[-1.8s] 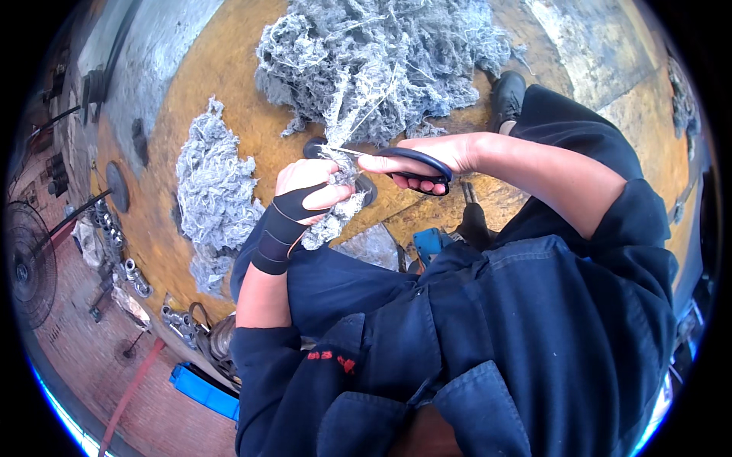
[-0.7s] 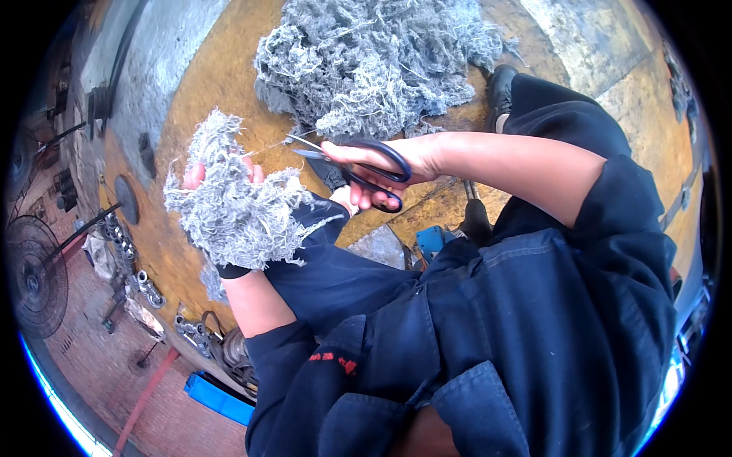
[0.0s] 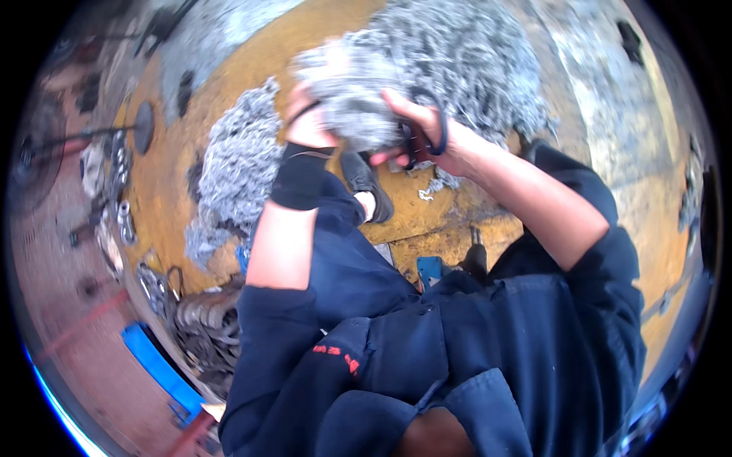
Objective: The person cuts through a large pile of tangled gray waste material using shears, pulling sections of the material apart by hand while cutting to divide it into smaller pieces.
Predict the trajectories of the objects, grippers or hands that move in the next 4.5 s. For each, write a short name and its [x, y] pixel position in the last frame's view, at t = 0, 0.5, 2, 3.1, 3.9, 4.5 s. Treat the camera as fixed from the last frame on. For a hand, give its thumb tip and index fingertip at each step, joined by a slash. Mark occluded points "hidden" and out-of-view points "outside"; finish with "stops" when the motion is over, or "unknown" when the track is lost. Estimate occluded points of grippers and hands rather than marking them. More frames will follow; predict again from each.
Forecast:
black-handled shears: [412, 128] [408, 80] [545, 71] [526, 10] [457, 8] [441, 17]
clump of gray fibers: [352, 94] [334, 98] hidden hidden hidden hidden
clump of gray fibers: hidden hidden hidden outside [425, 13] [384, 13]
left hand: [323, 72]/[339, 62] [307, 114]/[310, 88] [413, 136]/[419, 116] unknown
right hand: [385, 94]/[374, 125] [386, 83]/[397, 94] [528, 37]/[518, 46] [498, 38]/[509, 28] [439, 36]/[438, 27] [409, 33]/[426, 36]

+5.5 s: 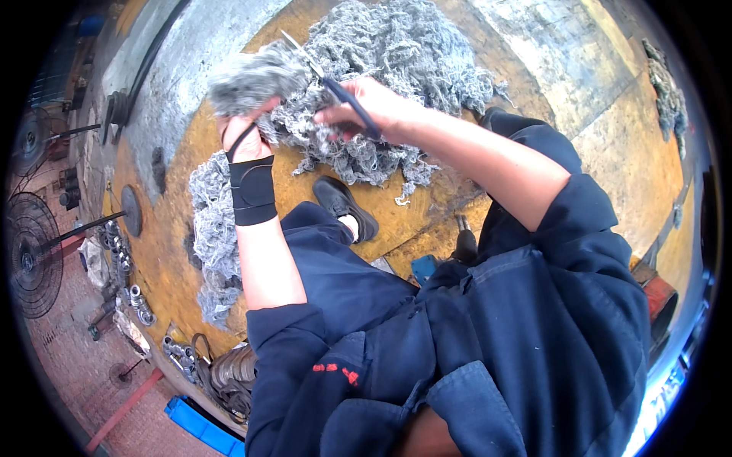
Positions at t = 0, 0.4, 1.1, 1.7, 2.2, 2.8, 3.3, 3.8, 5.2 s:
black-handled shears: [332, 88] [312, 58] [350, 133] [319, 157] [319, 150] [377, 67] [366, 59] [426, 27] [459, 39]
clump of gray fibers: [254, 82] [287, 81] [200, 131] [203, 145] [244, 142] [250, 137] [151, 242] hidden hidden
left hand: [265, 97]/[251, 78] [325, 124]/[317, 87] [185, 139]/[201, 120] [186, 155]/[205, 134] [246, 158]/[253, 146] [252, 155]/[260, 149] [138, 249]/[147, 246] [265, 149]/[266, 147] [357, 137]/[343, 127]
right hand: [313, 122]/[321, 118] [293, 88]/[305, 86] [319, 125]/[355, 162] [298, 128]/[318, 179] [291, 129]/[327, 171] [338, 47]/[351, 79] [333, 62]/[363, 82] outside/[414, 16] [440, 1]/[438, 22]

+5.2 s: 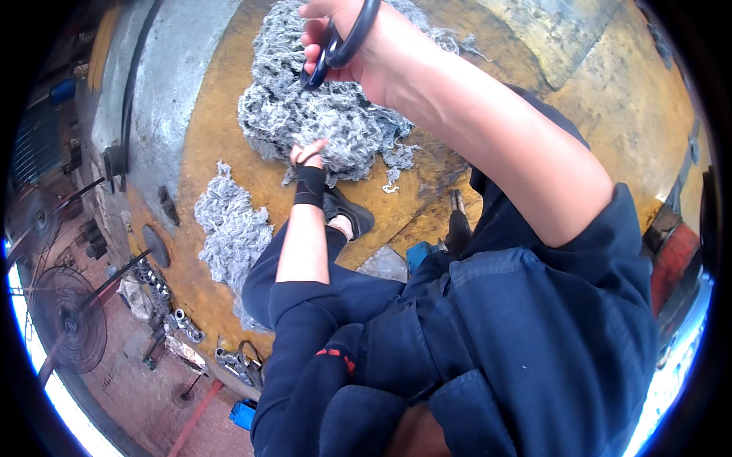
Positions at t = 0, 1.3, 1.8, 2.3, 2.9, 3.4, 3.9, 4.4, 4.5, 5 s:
black-handled shears: [337, 40] [293, 24] [217, 59] [192, 70] [209, 99] [217, 75] [285, 173] [250, 156] [244, 158] [282, 190]
clump of gray fibers: hidden [149, 131] [44, 180] [128, 150] [217, 114] [194, 152] [174, 188] [182, 191] [185, 191] [176, 211]
left hand: [322, 143]/[308, 135] [119, 156]/[117, 133] unknown
right hand: [297, 7]/[301, 35] [265, 60]/[306, 54] [201, 142]/[222, 60] [199, 131]/[195, 105] [202, 133]/[213, 121] [189, 118]/[212, 94] [249, 169]/[294, 198] [215, 136]/[260, 176] [211, 138]/[259, 174] [248, 175]/[294, 211]

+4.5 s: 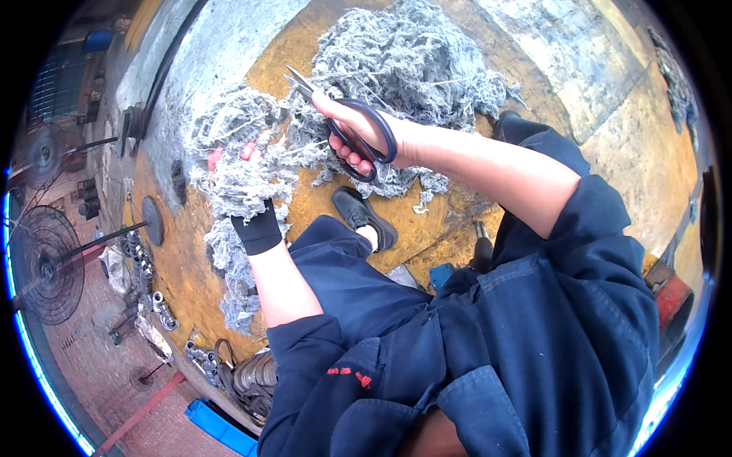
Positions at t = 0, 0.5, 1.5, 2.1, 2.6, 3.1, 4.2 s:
black-handled shears: [341, 123] [359, 169] [338, 109] [363, 185] [334, 165] [361, 136] [410, 75]
clump of gray fibers: [238, 149] [220, 166] [225, 178] [216, 180] [218, 186] [217, 182] [293, 168]
left hand: [208, 152]/[231, 132] [186, 178]/[205, 168] [191, 191]/[199, 169] [186, 196]/[203, 183] [185, 201]/[200, 187] [191, 199]/[207, 184] [268, 160]/[287, 144]
right hand: [317, 91]/[346, 146] [332, 144]/[361, 195] [320, 76]/[337, 129] [339, 168]/[367, 214] [316, 138]/[339, 183] [340, 110]/[364, 150] [382, 61]/[414, 89]

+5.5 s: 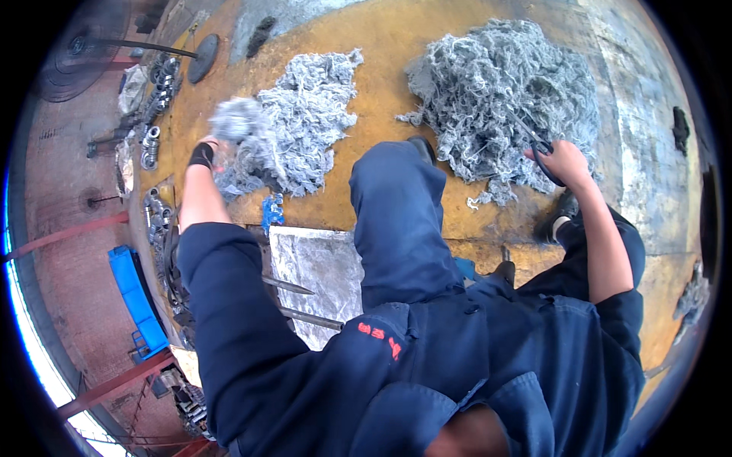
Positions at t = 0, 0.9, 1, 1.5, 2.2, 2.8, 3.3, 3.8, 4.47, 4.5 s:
black-handled shears: [538, 149] [628, 119] [632, 126] [655, 141] [657, 145] [653, 140] [636, 101] [628, 113] stops
left hand: [228, 141]/[227, 136] [485, 110]/[487, 72] [494, 119]/[498, 83] [497, 113]/[493, 100] [530, 129]/[544, 107] [544, 116]/[553, 109] [517, 78]/[526, 66] [479, 93]/[472, 69] [479, 64]/[483, 54] [483, 58]/[490, 48]
right hand: [528, 153]/[560, 165] [626, 98]/[622, 106] [634, 105]/[629, 113] [658, 125]/[656, 131] [663, 130]/[661, 137] [659, 121]/[657, 125] [630, 107]/[627, 112] [613, 100]/[607, 107] [616, 108]/[609, 115] [617, 109]/[610, 116]

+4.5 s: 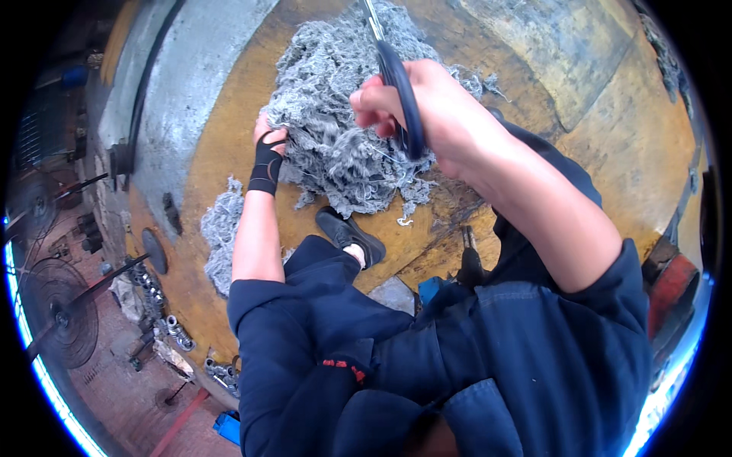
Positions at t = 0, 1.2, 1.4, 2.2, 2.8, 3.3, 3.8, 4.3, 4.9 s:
black-handled shears: [391, 71] [349, 110] [373, 51] hidden [249, 64] [394, 1] outside [327, 126] [305, 95]
clump of gray fibers: hidden [279, 111] [290, 114] [221, 57] [254, 115] [300, 175] [235, 223] [232, 209] [278, 170]
left hand: [286, 123]/[284, 105] [245, 124]/[254, 119] [239, 128]/[242, 123] [243, 129]/[239, 119] [260, 109]/[267, 80] [278, 171]/[267, 137] [210, 197]/[217, 189] [174, 207]/[209, 175] [234, 168]/[258, 143]
right hand: [360, 96]/[369, 107] [336, 92]/[337, 95] [344, 58]/[346, 55] unknown

